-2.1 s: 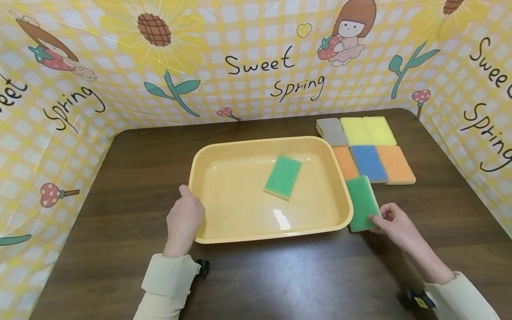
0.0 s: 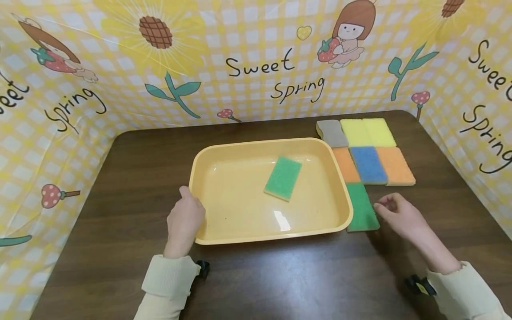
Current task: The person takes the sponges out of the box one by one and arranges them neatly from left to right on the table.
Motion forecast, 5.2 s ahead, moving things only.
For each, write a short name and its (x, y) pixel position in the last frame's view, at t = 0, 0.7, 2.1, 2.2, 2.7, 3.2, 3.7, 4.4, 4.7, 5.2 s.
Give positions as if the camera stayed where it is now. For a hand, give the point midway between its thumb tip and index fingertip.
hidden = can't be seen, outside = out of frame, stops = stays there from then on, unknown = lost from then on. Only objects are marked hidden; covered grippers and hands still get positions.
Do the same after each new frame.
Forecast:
green sponge: (283, 179) (283, 179) (283, 179) (283, 179) (282, 179) (282, 179) (281, 177) (281, 171) stops
right hand: (366, 203) (315, 176) (279, 159) (280, 160) (286, 173) (286, 172) (284, 167) (283, 158) stops

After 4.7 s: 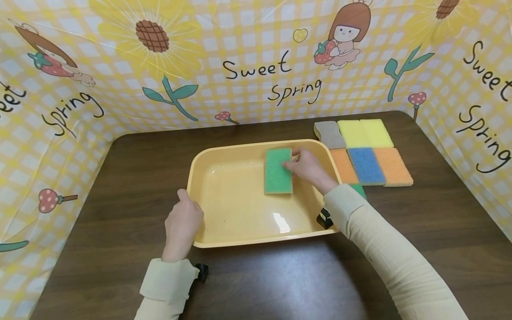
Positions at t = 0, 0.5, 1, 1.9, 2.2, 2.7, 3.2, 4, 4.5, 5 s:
green sponge: (278, 171) (278, 170) (279, 165) (293, 158) (304, 161) (328, 169) (349, 180) (381, 185) (392, 197) (393, 202)
right hand: (278, 160) (277, 159) (277, 157) (294, 146) (304, 149) (329, 157) (350, 165) (382, 170) (392, 180) unknown

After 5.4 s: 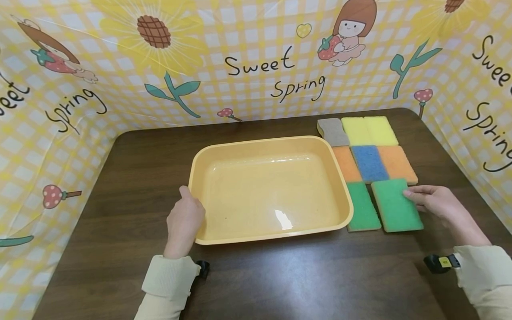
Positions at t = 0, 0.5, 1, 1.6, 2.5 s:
right hand: (395, 189) (390, 194) (388, 193) stops

